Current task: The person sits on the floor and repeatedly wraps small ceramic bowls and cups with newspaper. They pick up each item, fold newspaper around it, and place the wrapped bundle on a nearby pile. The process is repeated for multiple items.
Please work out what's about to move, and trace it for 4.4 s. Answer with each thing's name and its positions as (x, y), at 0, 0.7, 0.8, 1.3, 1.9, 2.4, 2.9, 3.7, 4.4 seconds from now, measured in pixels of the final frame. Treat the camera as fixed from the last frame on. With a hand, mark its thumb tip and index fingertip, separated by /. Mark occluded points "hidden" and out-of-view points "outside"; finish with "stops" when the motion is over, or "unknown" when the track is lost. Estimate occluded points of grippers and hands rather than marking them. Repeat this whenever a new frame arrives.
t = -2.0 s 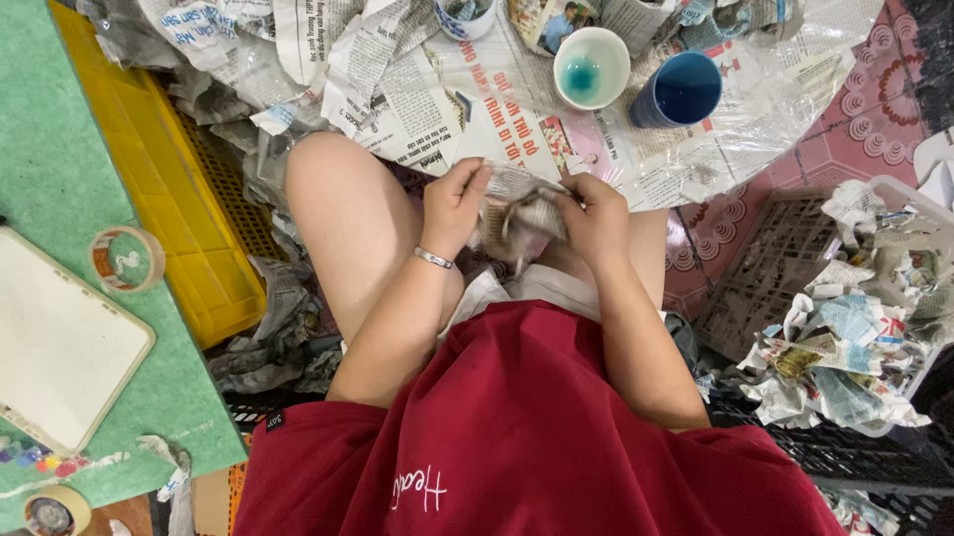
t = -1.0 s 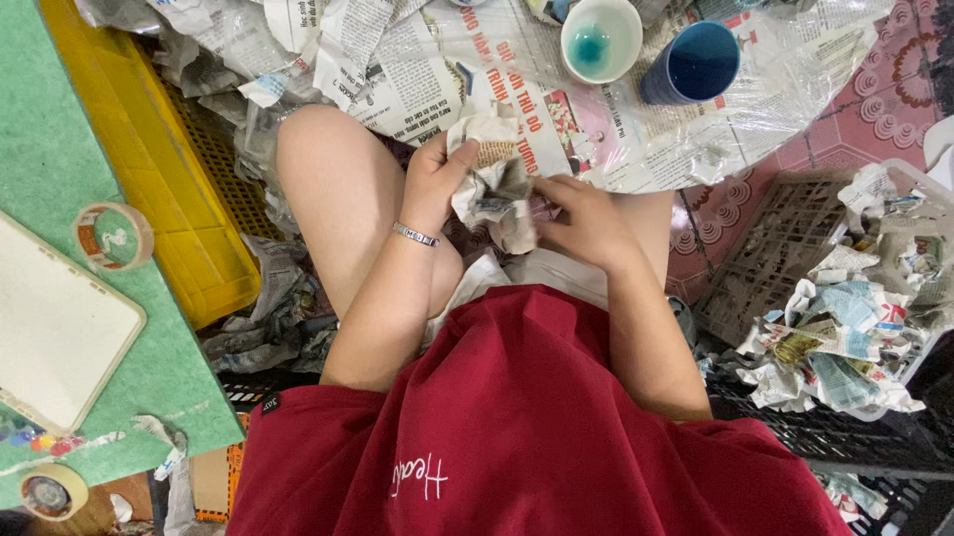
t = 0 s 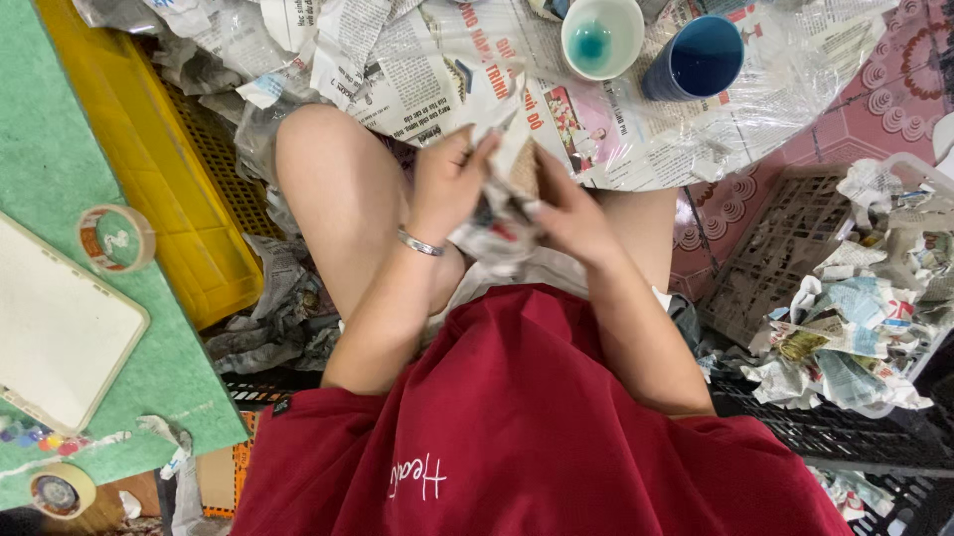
white ceramic cup with turquoise bottom: (602, 36) (602, 36) (602, 36) (602, 36) (587, 37) (503, 103) (542, 94) (509, 86) (518, 82)
newspaper sheet with blue headline: (501, 186) (502, 105) (510, 99) (482, 76) (477, 76) (468, 73) (483, 78) (501, 108) (490, 95)
left hand: (494, 138)/(490, 149) (414, 53)/(368, 15) (476, 95)/(471, 71) (506, 131)/(513, 79) (526, 169)/(539, 122) (520, 180)/(517, 152) (500, 121)/(486, 121) (519, 131)/(484, 102) (503, 136)/(503, 94)
right hand: (529, 205)/(528, 147) (584, 153)/(572, 145) (584, 151)/(573, 140) (602, 97)/(607, 59) (583, 90)/(587, 81) (514, 143)/(511, 127) (540, 141)/(537, 125) (603, 157)/(598, 158) (525, 180)/(522, 119)

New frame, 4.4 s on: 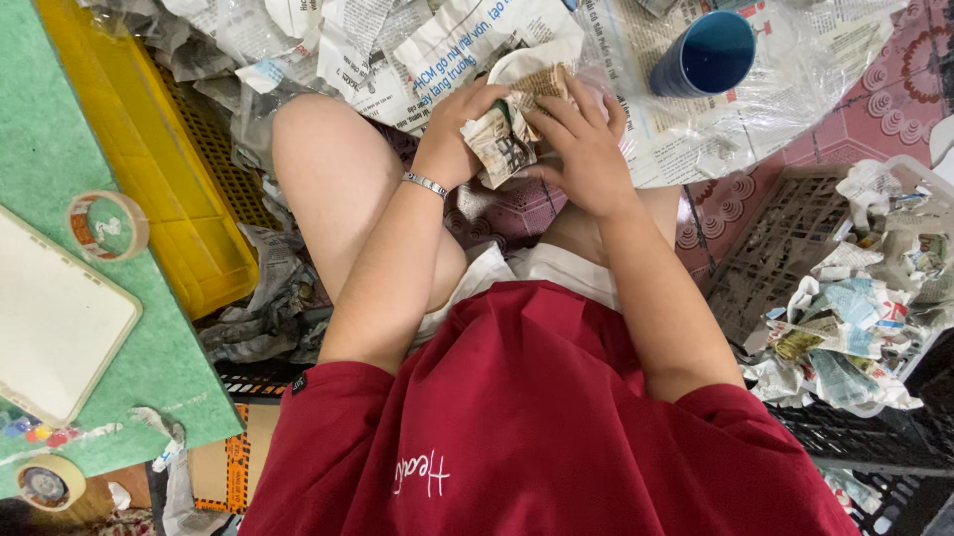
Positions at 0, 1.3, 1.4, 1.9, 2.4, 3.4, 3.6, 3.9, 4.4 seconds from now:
white ceramic cup with turquoise bottom: (525, 77) (525, 96) (530, 92) (531, 96) (532, 99) hidden hidden hidden hidden
newspaper sheet with blue headline: (495, 89) (493, 70) (491, 71) (510, 76) (504, 81) (522, 94) (524, 97) (519, 95) (526, 140)
left hand: (507, 132)/(509, 90) (421, 70)/(360, 28) (429, 90)/(366, 55) (507, 119)/(462, 56) (500, 119)/(487, 98) (503, 126)/(505, 70) (499, 126)/(485, 58) (482, 87)/(478, 44) (504, 111)/(522, 95)
right hand: (529, 177)/(527, 115) (520, 148)/(525, 123) (523, 144)/(530, 122) (531, 141)/(542, 123) (529, 145)/(538, 130) (517, 165)/(527, 141) (518, 167)/(525, 123) (518, 165)/(510, 137) (562, 163)/(535, 148)

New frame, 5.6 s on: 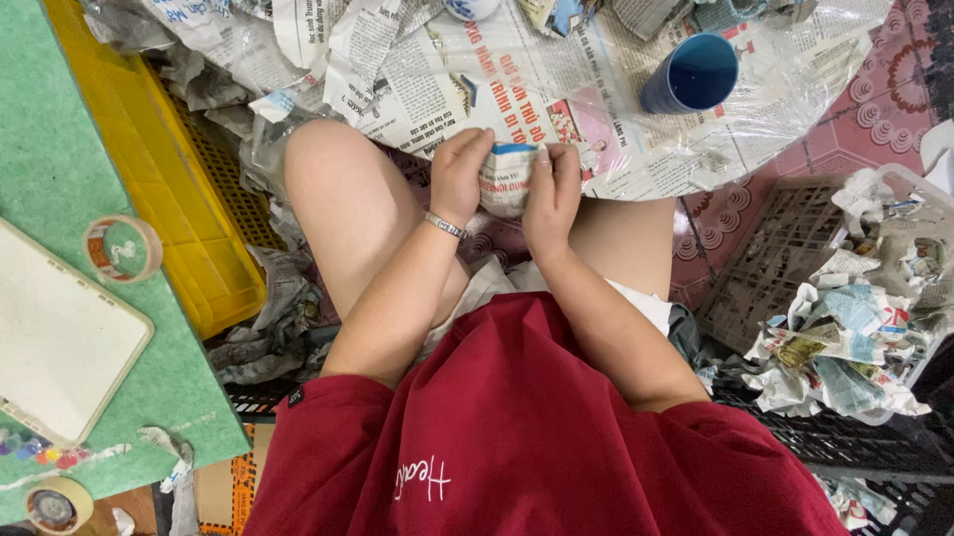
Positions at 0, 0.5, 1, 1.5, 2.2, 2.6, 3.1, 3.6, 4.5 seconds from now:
newspaper sheet with blue headline: (508, 179) (526, 181) (542, 177) (511, 202) (544, 176) (549, 178) (556, 179) (561, 187) (555, 174)
left hand: (485, 135)/(500, 150) (508, 139)/(518, 145) (519, 144)/(539, 135) (511, 149)/(546, 165) (550, 229)/(539, 124) (557, 226)/(537, 135) (559, 225)/(545, 139) (565, 226)/(548, 151) (565, 222)/(537, 127)
right hand: (543, 151)/(538, 156) (573, 146)/(551, 142) (583, 151)/(552, 136) (535, 209)/(507, 182) (577, 161)/(547, 144) (586, 152)/(556, 141) (591, 147)/(545, 131) (592, 162)/(549, 141) (595, 152)/(559, 133)

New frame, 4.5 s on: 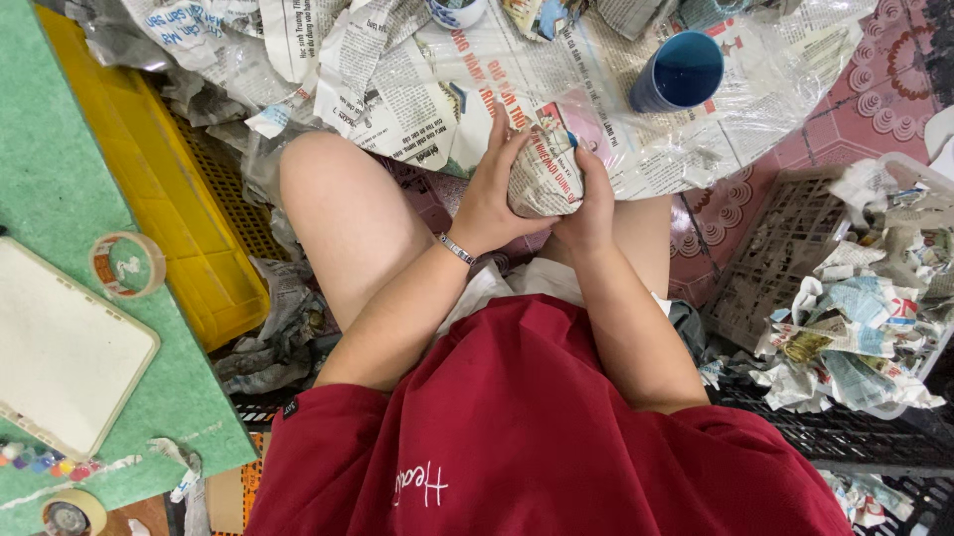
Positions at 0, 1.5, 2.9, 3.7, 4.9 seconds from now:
newspaper sheet with blue headline: (544, 173) (532, 169) (555, 69) (547, 65) (547, 65)
crumpled plain-text newspaper scrap: (353, 63) (353, 63) (353, 63) (353, 63) (439, 115)
left hand: (557, 220)/(523, 127) (539, 218)/(511, 131) (545, 137)/(534, 38) (400, 49)/(374, 8) (470, 106)/(462, 86)
right hand: (584, 149)/(548, 133) (525, 207)/(543, 130) (526, 120)/(589, 47) (513, 131)/(541, 52) (475, 91)/(494, 42)

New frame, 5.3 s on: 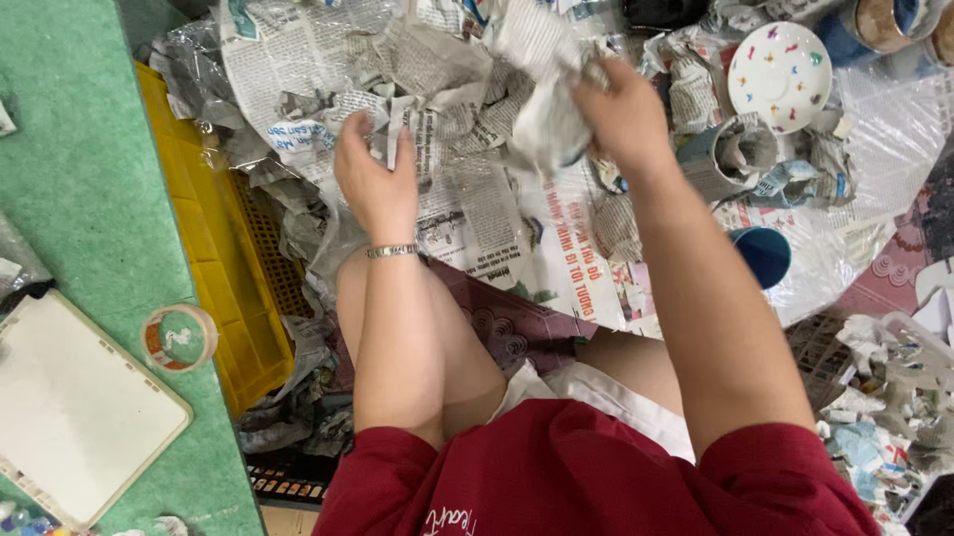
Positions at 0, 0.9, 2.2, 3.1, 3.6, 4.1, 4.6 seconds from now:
newspaper piece with red SAIGON lettering: (417, 112) (517, 175) (561, 256) (605, 251) (601, 244) (607, 243) (617, 243)
crumpled plain-text newspaper scrap: (540, 82) (464, 82) stops
left hand: (416, 138)/(369, 116) (569, 263)/(572, 248) (543, 243)/(528, 178) (507, 203)/(498, 177) (559, 265)/(563, 250) (575, 275)/(574, 260) (580, 303)/(574, 297)
right hand: (578, 91)/(591, 68) (583, 231)/(579, 197) (595, 249)/(585, 252) (670, 263)/(651, 251) (619, 267)/(629, 247) (601, 274)/(628, 248) (633, 261)/(657, 259)

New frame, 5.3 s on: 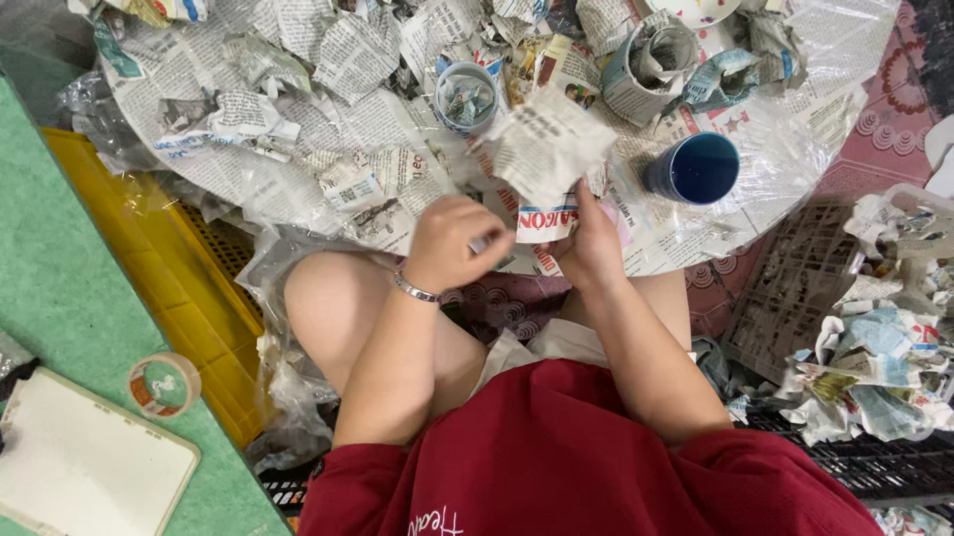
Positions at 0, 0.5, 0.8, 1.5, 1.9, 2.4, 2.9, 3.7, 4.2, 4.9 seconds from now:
newspaper piece with red SAIGON lettering: (547, 161) (488, 186) (508, 207) (506, 216) (509, 217) (516, 212) (509, 201) (509, 177) (394, 107) (276, 73)
left hand: (502, 229)/(493, 227) (495, 190)/(495, 175) (507, 229)/(498, 165) (517, 224)/(484, 156) (524, 235)/(486, 158) (531, 245)/(499, 157) (528, 237)/(503, 160) (510, 212)/(512, 184) (365, 136)/(354, 114) (380, 78)/(365, 45)
right hand: (582, 186)/(557, 188) (524, 225)/(517, 223) (530, 221)/(526, 227) (539, 257)/(557, 268) (552, 274)/(548, 261) (573, 262)/(568, 245) (533, 266)/(534, 240) (523, 246)/(572, 188) (427, 154)/(433, 68) outside

